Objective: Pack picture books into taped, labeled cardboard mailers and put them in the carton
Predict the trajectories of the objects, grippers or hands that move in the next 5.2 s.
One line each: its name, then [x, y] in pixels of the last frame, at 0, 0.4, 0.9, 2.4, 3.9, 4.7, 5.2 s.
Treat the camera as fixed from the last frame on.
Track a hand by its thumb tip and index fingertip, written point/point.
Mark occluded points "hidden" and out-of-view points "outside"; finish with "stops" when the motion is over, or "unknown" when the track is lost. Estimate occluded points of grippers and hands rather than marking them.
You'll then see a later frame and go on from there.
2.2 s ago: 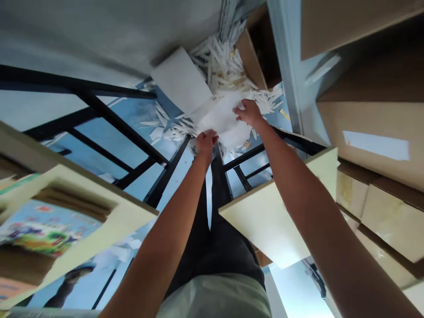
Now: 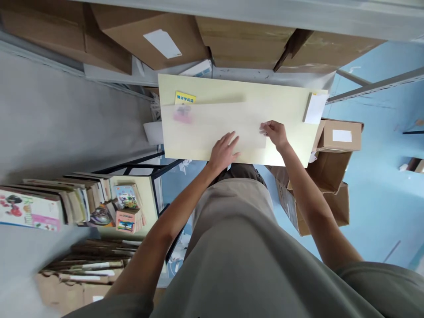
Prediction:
white foam wrapping sheet: [215, 126] [212, 124] [207, 120] [230, 124] [228, 127] [222, 126] [232, 129]
small yellow and pink picture book: [184, 107] [184, 107] [184, 107] [184, 107] [183, 109] [260, 123] [268, 131]
left hand: [237, 152]/[240, 139] [206, 144]/[209, 141] [183, 132]/[178, 128] [205, 132]/[207, 124] [190, 104]/[182, 97] [261, 112]/[252, 113] [270, 122]/[261, 123]
right hand: [256, 119]/[263, 127] [256, 108]/[258, 115] [250, 107]/[253, 117] [300, 124]/[300, 134] [250, 129]/[266, 123] [250, 129]/[261, 121] [281, 131]/[270, 137]

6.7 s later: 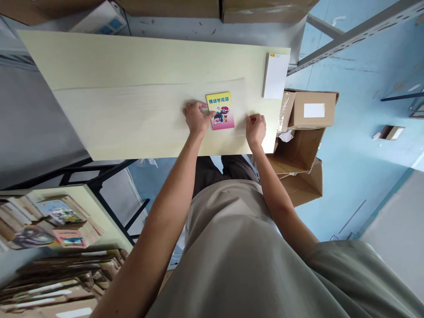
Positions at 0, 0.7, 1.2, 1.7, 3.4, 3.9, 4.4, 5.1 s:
white foam wrapping sheet: [156, 119] [143, 118] [136, 117] [137, 118] [121, 120] [125, 118] [137, 120] [121, 122]
small yellow and pink picture book: [220, 110] [216, 111] [216, 107] [216, 108] [200, 116] [196, 113] [192, 105] [190, 112]
left hand: [213, 111]/[205, 108] [214, 109]/[208, 112] [212, 114]/[206, 112] [210, 114]/[209, 119] [199, 129]/[206, 138] [204, 132]/[208, 143] [185, 124]/[182, 103] unknown
right hand: [249, 118]/[248, 119] [217, 115]/[217, 117] [207, 116]/[207, 116] [210, 119]/[208, 118] unknown

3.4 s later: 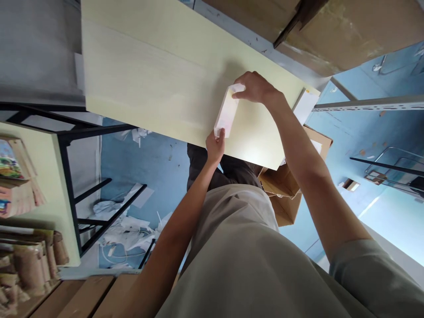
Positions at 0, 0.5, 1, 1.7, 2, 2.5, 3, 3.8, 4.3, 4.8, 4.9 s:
white foam wrapping sheet: [159, 84] [160, 84] [172, 91] [159, 86] [159, 86] [159, 86] [159, 86] [151, 76] [145, 71] stops
small yellow and pink picture book: [227, 113] [223, 109] [227, 101] [224, 108] stops
yellow and black utility knife: hidden hidden hidden hidden hidden hidden [186, 55] [221, 106] [215, 96] stops
left hand: [224, 125]/[225, 135] [223, 130]/[223, 141] [212, 115]/[217, 95] unknown

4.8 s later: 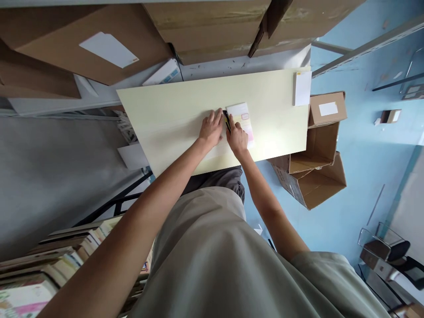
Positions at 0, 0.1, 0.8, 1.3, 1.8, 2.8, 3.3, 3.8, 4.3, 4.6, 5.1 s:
white foam wrapping sheet: [182, 139] [182, 139] [181, 139] [181, 140] [179, 140] [182, 144] [190, 154] stops
small yellow and pink picture book: [241, 124] [241, 124] [241, 124] [241, 124] [241, 124] [241, 124] [241, 124] [241, 124] [241, 127] [240, 127] [252, 126]
yellow and black utility knife: [227, 122] [226, 122] [229, 131] [232, 138] [234, 148] [242, 165] [222, 79] hidden hidden hidden hidden
left hand: [230, 138]/[228, 113] [230, 138]/[228, 114] [232, 140]/[227, 113] [235, 142]/[226, 114] [236, 141]/[227, 114] [229, 137]/[227, 114] [203, 106]/[214, 93] [183, 89]/[188, 66] [235, 141]/[234, 132] [235, 143]/[235, 133] [238, 134]/[230, 127]
right hand: [228, 127]/[231, 111] [228, 128]/[231, 111] [231, 138]/[232, 122] [234, 146]/[236, 132] [236, 156]/[236, 142] [243, 171]/[244, 158] [218, 106]/[221, 74] outside [250, 125]/[250, 121] [245, 125]/[245, 126] [254, 123]/[260, 125]

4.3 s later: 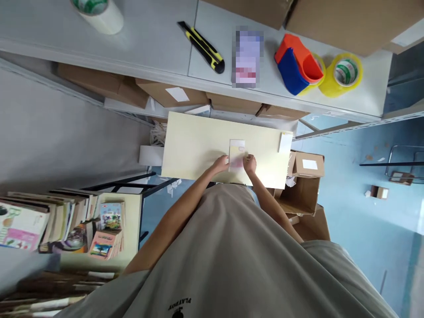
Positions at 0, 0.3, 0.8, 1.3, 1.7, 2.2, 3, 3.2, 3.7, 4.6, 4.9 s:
small yellow and pink picture book: [237, 156] [235, 156] [242, 156] [240, 151] [234, 145] [234, 149] [229, 147] [228, 149] [224, 150] [209, 149] [193, 137]
left hand: [229, 164]/[231, 158] [229, 166]/[232, 159] [233, 160]/[229, 154] [234, 151]/[230, 152] [230, 151]/[231, 150] [224, 152]/[223, 146] [233, 162]/[229, 154] [223, 156]/[222, 154] [220, 155]/[220, 154] [196, 150]/[196, 143] [190, 151]/[189, 142]
right hand: [244, 157]/[245, 154] [240, 156]/[240, 157] [245, 155]/[249, 157] [250, 154]/[251, 156] [236, 153]/[235, 150] [244, 153]/[244, 162] [231, 157]/[225, 155] [237, 155]/[238, 148] [238, 153]/[237, 154] [213, 146]/[215, 157] [188, 138]/[192, 145]

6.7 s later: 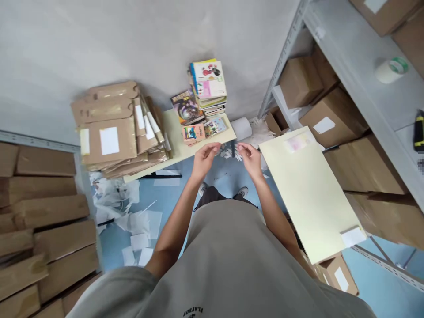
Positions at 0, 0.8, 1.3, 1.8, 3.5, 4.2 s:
flat cardboard mailer: [107, 140] [110, 144] [54, 113] [153, 117] [253, 79] [285, 101]
left hand: [220, 147]/[219, 146] [134, 165]/[127, 146] [35, 146]/[35, 132] unknown
right hand: [237, 145]/[235, 145] [132, 154]/[145, 156] [122, 139]/[136, 139] [210, 132]/[222, 126] [317, 102]/[311, 110] [320, 108]/[313, 115]

